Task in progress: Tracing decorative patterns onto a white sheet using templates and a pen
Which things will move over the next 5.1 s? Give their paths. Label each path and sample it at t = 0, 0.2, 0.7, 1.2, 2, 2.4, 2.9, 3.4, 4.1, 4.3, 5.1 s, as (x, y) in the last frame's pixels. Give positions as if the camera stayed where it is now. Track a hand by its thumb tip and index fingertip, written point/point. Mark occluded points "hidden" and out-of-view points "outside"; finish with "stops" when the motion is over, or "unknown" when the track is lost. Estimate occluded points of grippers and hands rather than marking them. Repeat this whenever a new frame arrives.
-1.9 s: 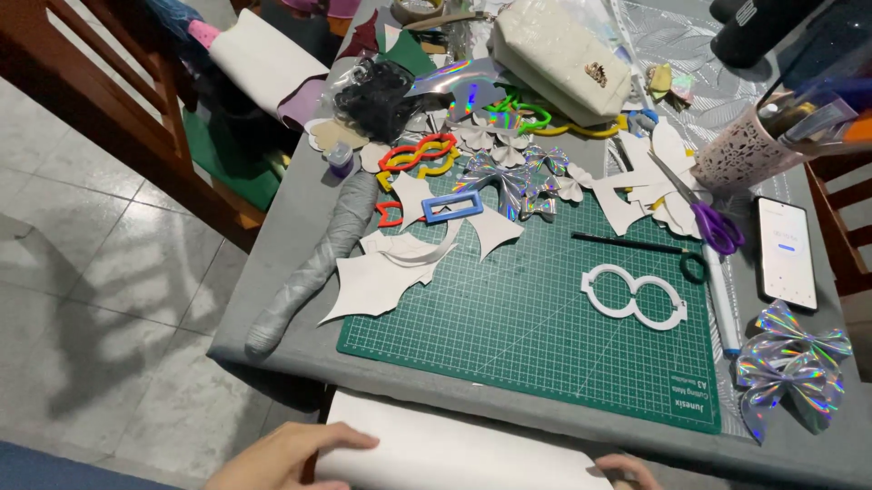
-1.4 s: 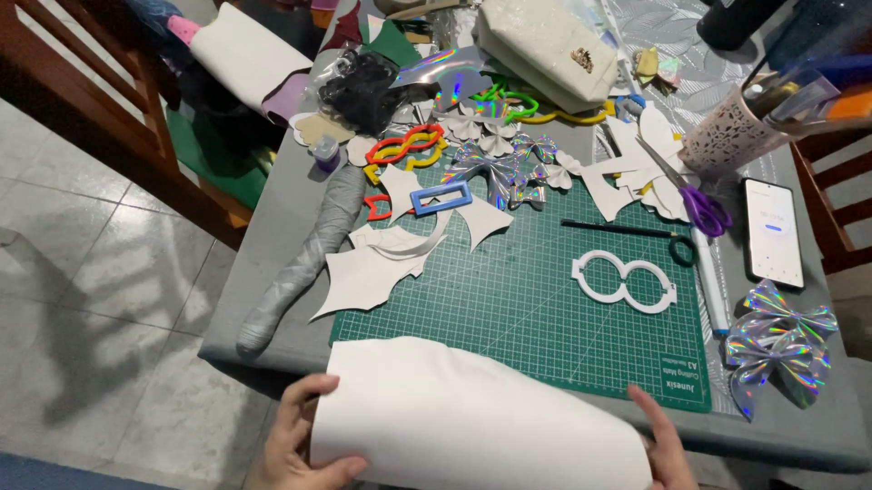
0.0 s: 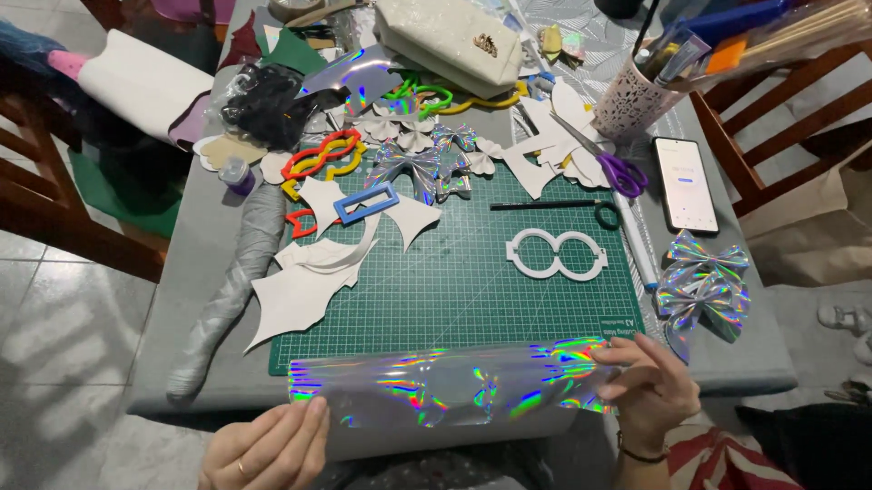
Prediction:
white sheet with holographic side: (447, 397) (451, 396) (447, 379) (443, 379) (445, 371) stops
white double-ring bow template: (556, 255) (556, 255) (556, 255) (554, 253) (514, 300) (512, 300) (512, 298) (511, 299) (512, 298) (512, 299) (516, 304)
left hand: (321, 419)/(328, 417) (311, 426)/(316, 406) (350, 309)/(320, 272) (515, 383)/(525, 331) (506, 344)/(476, 269) (497, 331)/(486, 270) (497, 328)/(483, 270) (504, 330)/(492, 270) (504, 329)/(493, 268) (503, 330)/(492, 271) (507, 335)/(494, 276)
right hand: (641, 360)/(645, 334) (608, 366)/(622, 343) (542, 324)/(562, 272) (570, 281)/(568, 229) (528, 332)/(546, 261) (528, 329)/(551, 257) (529, 325)/(553, 265) (527, 326)/(550, 268) (527, 326)/(553, 265) (529, 329)/(551, 271) (557, 207)/(562, 202)

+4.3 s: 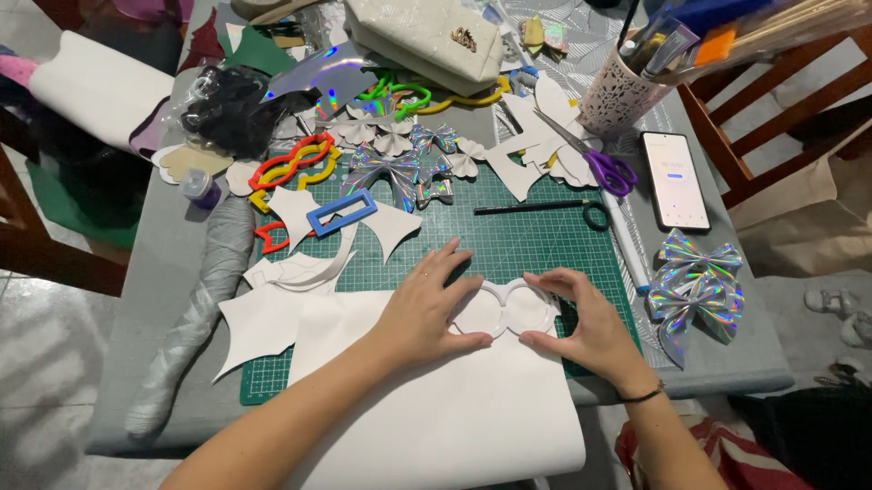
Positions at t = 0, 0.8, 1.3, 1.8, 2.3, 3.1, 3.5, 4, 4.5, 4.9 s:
black pencil: (531, 207) (532, 208) (540, 266) (539, 270) (539, 272) (575, 323) (583, 314) (592, 291) (590, 276) (606, 283)
right hand: (521, 340)/(543, 279) (547, 209)/(552, 204) (493, 287)/(511, 277) (484, 289)/(505, 281) (487, 288)/(505, 280) (518, 302)/(536, 309) (529, 303)/(548, 306) (540, 290)/(558, 291) (539, 282)/(556, 282) (559, 277)/(576, 277)

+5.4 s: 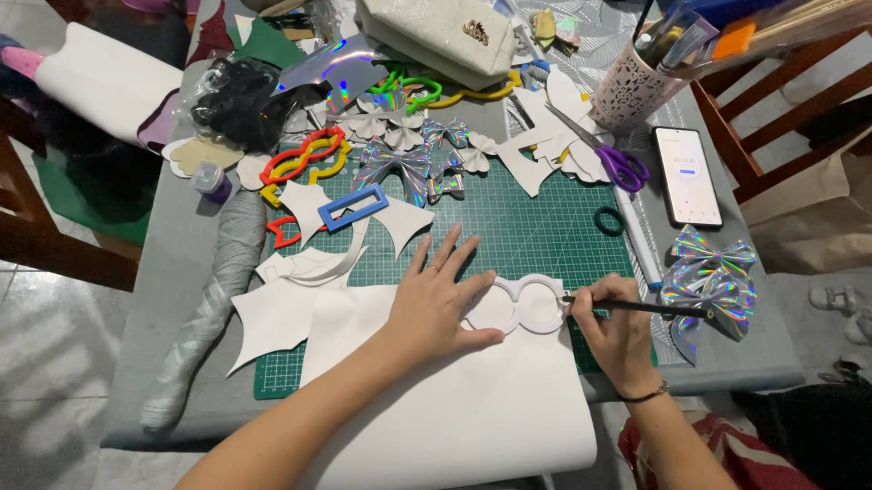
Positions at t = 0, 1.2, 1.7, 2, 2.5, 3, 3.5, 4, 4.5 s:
black pencil: (635, 306) (555, 295) (544, 272) (529, 239) (530, 234) (615, 301) (609, 306) (609, 291) (582, 236)
right hand: (582, 290)/(598, 298) (500, 300)/(518, 296) (507, 299)/(519, 291) (510, 279)/(518, 273) (508, 273)/(516, 265) (561, 297)/(577, 298) (554, 301)/(568, 302) (560, 303)/(576, 301) (554, 271)/(563, 269)

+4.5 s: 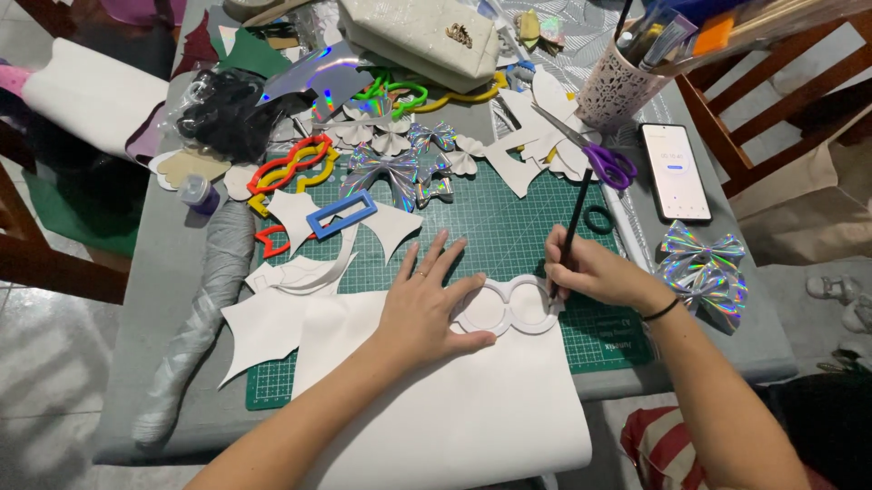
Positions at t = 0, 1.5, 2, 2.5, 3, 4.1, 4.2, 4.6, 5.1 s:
white double-ring bow template: (507, 305) (514, 297) (595, 281) (574, 257) (561, 254) stops
black pencil: (571, 234) (578, 316) (664, 322) (612, 308) (647, 300) (582, 284) stops
left hand: (498, 341)/(482, 279) (488, 348)/(465, 263) (448, 295)/(419, 286) (439, 290)/(417, 287) stops
right hand: (545, 270)/(553, 267) (535, 329)/(538, 266) (613, 316)/(645, 261) (581, 289)/(613, 246) (579, 267)/(579, 264) (514, 284)/(530, 287) stops

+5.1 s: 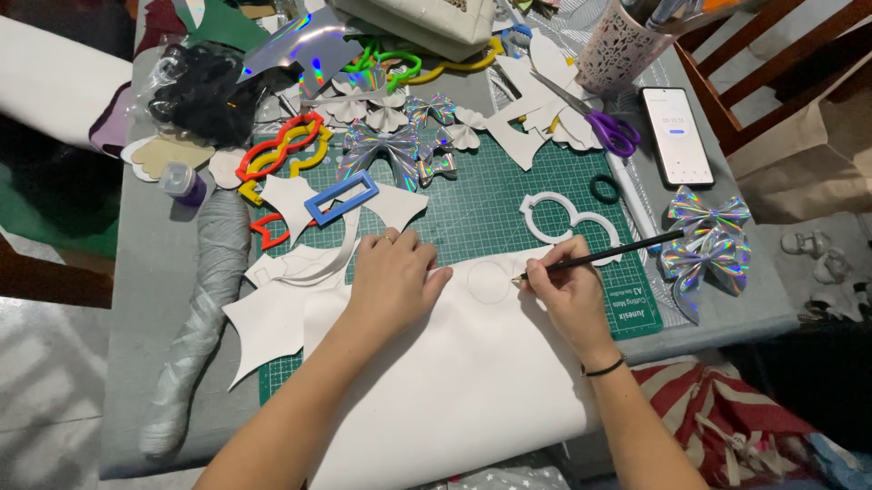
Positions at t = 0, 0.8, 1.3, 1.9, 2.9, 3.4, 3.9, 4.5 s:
black pencil: (598, 256) (598, 257) (641, 252) (643, 256) (643, 257) (645, 255) (643, 257) (595, 256)
left hand: (448, 271)/(428, 274) (447, 273)/(427, 274) (448, 271)/(427, 274) (505, 291)/(522, 267) (516, 303)/(542, 267) (518, 306)/(547, 274) (524, 303)/(538, 274) (470, 322)/(464, 274)
right hand: (529, 264)/(546, 266) (532, 263)/(548, 266) (571, 249)/(585, 255) (576, 250)/(588, 257) (577, 250)/(589, 256) (577, 252)/(589, 258) (579, 252)/(589, 259) (516, 259)/(535, 255)

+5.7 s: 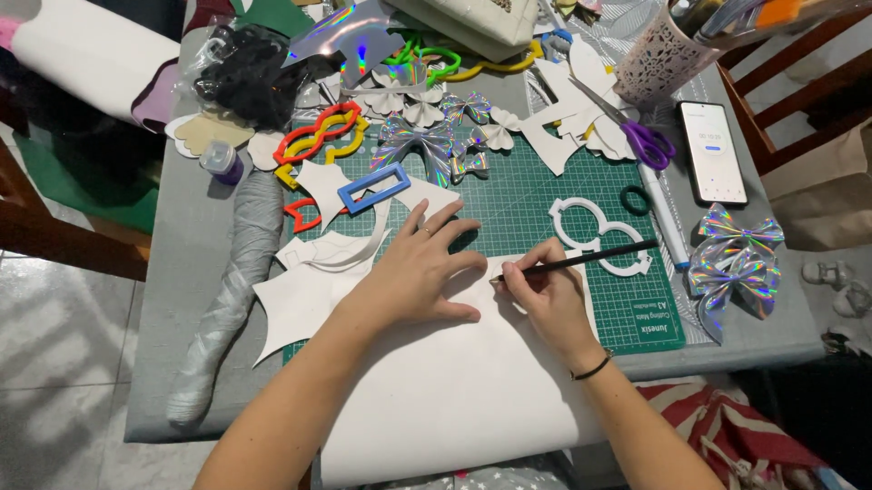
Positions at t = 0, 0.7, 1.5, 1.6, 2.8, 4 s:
white double-ring bow template: (601, 237) (601, 237) (600, 235) (600, 236) (459, 294) (452, 291)
black pencil: (575, 261) (572, 264) (641, 285) (643, 283) (520, 318) (520, 312)
left hand: (483, 321)/(481, 268) (484, 320)/(481, 268) (460, 315)/(453, 272) (448, 331)/(442, 297) (435, 328)/(415, 270) (442, 326)/(414, 264)
right hand: (505, 266)/(521, 270) (503, 272)/(523, 273) (612, 279)/(631, 223) (612, 279)/(630, 222) (479, 334)/(495, 259) (485, 325)/(493, 260)

